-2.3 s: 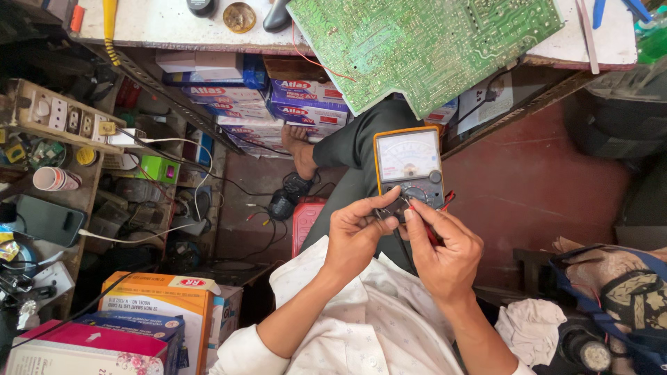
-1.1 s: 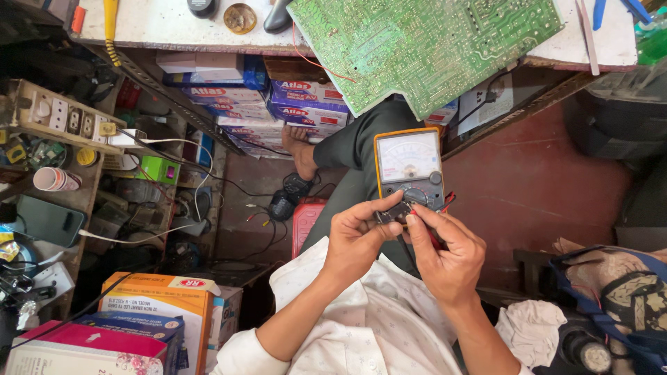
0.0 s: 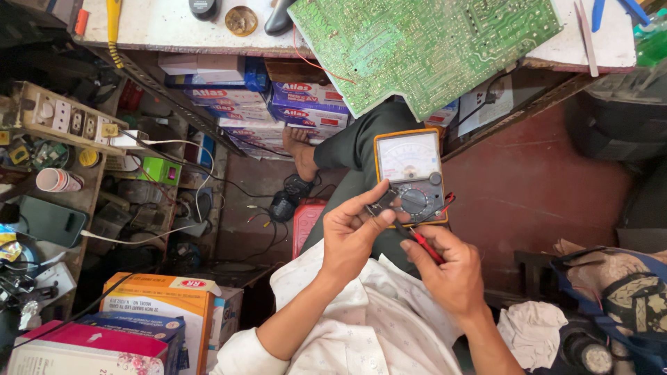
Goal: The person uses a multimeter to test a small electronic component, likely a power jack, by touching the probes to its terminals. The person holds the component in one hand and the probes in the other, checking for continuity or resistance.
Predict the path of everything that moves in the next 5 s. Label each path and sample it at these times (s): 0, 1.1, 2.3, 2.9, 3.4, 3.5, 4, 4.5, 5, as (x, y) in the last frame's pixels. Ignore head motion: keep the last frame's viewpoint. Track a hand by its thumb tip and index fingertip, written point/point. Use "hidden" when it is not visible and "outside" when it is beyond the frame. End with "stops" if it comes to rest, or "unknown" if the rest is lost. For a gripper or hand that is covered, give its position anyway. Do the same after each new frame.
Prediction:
small black jack component: (382, 202) (375, 191) (382, 192) (385, 202) (387, 208) stops
red multimeter probe: (425, 246) (441, 231) (396, 220) (400, 231) (397, 237) stops
black multimeter probe: (403, 231) (439, 202) (428, 221) (424, 220) (412, 212) stops
left hand: (390, 216)/(387, 184) (357, 193)/(376, 173) (358, 193)/(383, 182) (390, 215)/(389, 187) (389, 218)/(391, 194) (389, 220)/(391, 195) stops
right hand: (407, 243)/(411, 233) (452, 220)/(439, 184) (404, 228)/(408, 228) (412, 223)/(404, 217) (409, 217)/(411, 195) (408, 217)/(410, 196) (404, 218)/(410, 198) (411, 219)/(413, 199) (411, 218)/(413, 198)

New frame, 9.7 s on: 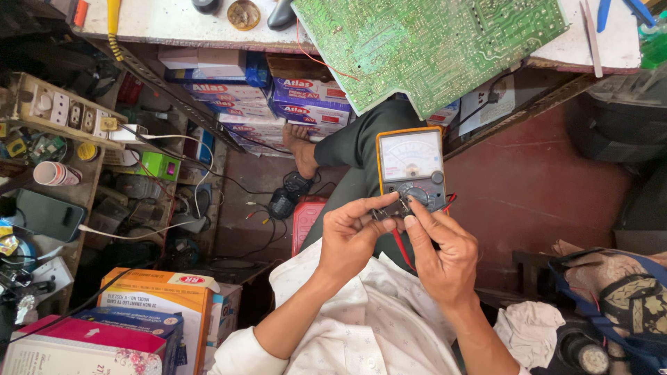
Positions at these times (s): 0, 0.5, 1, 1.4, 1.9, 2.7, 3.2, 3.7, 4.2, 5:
small black jack component: (391, 210) (391, 210) (390, 210) (390, 210) (390, 210) (392, 210) (390, 208) (388, 210) (388, 208) (382, 193)
black multimeter probe: (412, 211) (411, 211) (410, 212) (410, 211) (411, 212) (414, 211) (412, 212) (410, 212) (410, 212) (416, 246)
left hand: (389, 221)/(394, 197) (390, 222)/(395, 197) (389, 221)/(394, 198) (389, 221)/(394, 198) (389, 221)/(394, 198) (390, 222)/(396, 199) (390, 220)/(394, 196) (389, 221)/(394, 197) (388, 220)/(394, 195) (386, 210)/(387, 182)
right hand: (412, 219)/(411, 198) (412, 219)/(411, 198) (410, 219)/(410, 198) (410, 219)/(410, 198) (411, 219)/(409, 198) (414, 218)/(411, 197) (412, 218)/(411, 197) (411, 220)/(410, 199) (410, 219)/(409, 198) (399, 236)/(405, 227)

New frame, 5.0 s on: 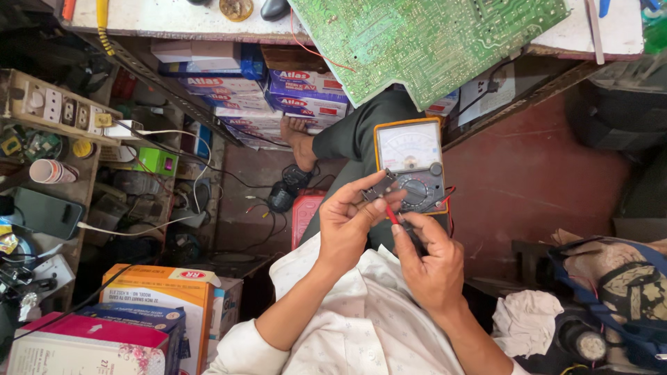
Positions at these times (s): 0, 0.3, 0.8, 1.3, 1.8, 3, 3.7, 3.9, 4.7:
small black jack component: (378, 185) (381, 190) (379, 196) (380, 199) (381, 201) (392, 191) (364, 174) (377, 172) (385, 181)
red multimeter probe: (393, 218) (391, 213) (392, 230) (391, 230) (391, 232) (402, 219) (416, 214) (401, 207) (426, 192)
black multimeter probe: (414, 239) (413, 236) (417, 206) (406, 201) (404, 203) (422, 236) (435, 237) (423, 231) (443, 217)
left hand: (383, 203)/(383, 174) (389, 213)/(386, 178) (385, 209)/(384, 181) (386, 212)/(387, 185) (385, 212)/(386, 187) (399, 217)/(395, 180) (340, 178)/(363, 157) (355, 183)/(372, 157) (375, 198)/(381, 160)
right hand: (396, 229)/(402, 220) (397, 229)/(398, 222) (417, 211)/(417, 191) (404, 205)/(407, 188) (404, 208)/(405, 189) (402, 234)/(406, 217) (415, 232)/(416, 218) (405, 225)/(410, 210) (425, 210)/(429, 197)

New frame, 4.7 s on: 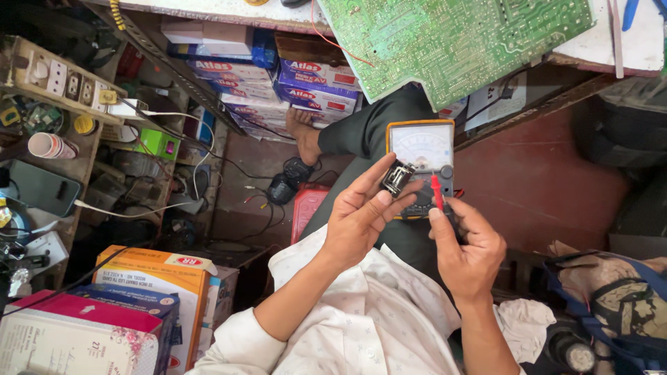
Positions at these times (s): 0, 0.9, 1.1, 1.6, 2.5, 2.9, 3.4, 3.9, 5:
small black jack component: (396, 178) (392, 182) (392, 177) (388, 172) (395, 188) (401, 196) (401, 199) stops
red multimeter probe: (437, 193) (445, 203) (432, 209) (408, 210) (402, 214) (401, 223) (396, 225) stops
black multimeter probe: (452, 219) (458, 228) (449, 234) (428, 234) (426, 228) (434, 206) (422, 204) stops
left hand: (386, 195)/(393, 157) (391, 202)/(389, 155) (378, 191)/(388, 154) (362, 174)/(392, 158) (395, 202)/(401, 172) (384, 210)/(408, 183) (378, 212)/(407, 186) stops
right hand: (435, 211)/(439, 198) (440, 224)/(447, 207) (432, 226)/(439, 212) (411, 228)/(416, 218) (409, 223)/(416, 214) (435, 210)/(436, 194) (422, 209)/(428, 194) stops

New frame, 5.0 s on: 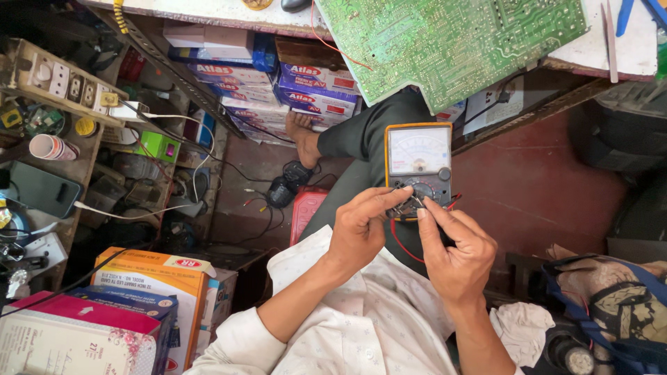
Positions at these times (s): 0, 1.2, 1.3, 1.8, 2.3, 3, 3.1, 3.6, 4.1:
small black jack component: (402, 203) (401, 189) (404, 192) (403, 194) (405, 197) (404, 198) (405, 198) (400, 191) (400, 192)
red multimeter probe: (393, 227) (409, 223) (407, 220) (406, 224) (406, 227) (405, 230) (405, 230) (406, 223) (404, 221)
black multimeter probe: (423, 206) (422, 216) (416, 211) (413, 210) (413, 212) (412, 214) (412, 214) (422, 231) (422, 234)
left hand: (374, 211)/(406, 188) (401, 208)/(403, 175) (404, 210)/(406, 178) (402, 211)/(405, 179) (401, 215)/(410, 183) (400, 215)/(410, 184) (399, 216)/(410, 184) (401, 212)/(405, 177) (400, 211)/(403, 178)
right hand: (423, 210)/(429, 196) (423, 219)/(425, 203) (414, 216)/(419, 199) (413, 216)/(415, 200) (417, 215)/(416, 202) (415, 217)/(413, 205) (416, 218)/(413, 205) (407, 228)/(416, 215) (408, 230)/(413, 216)

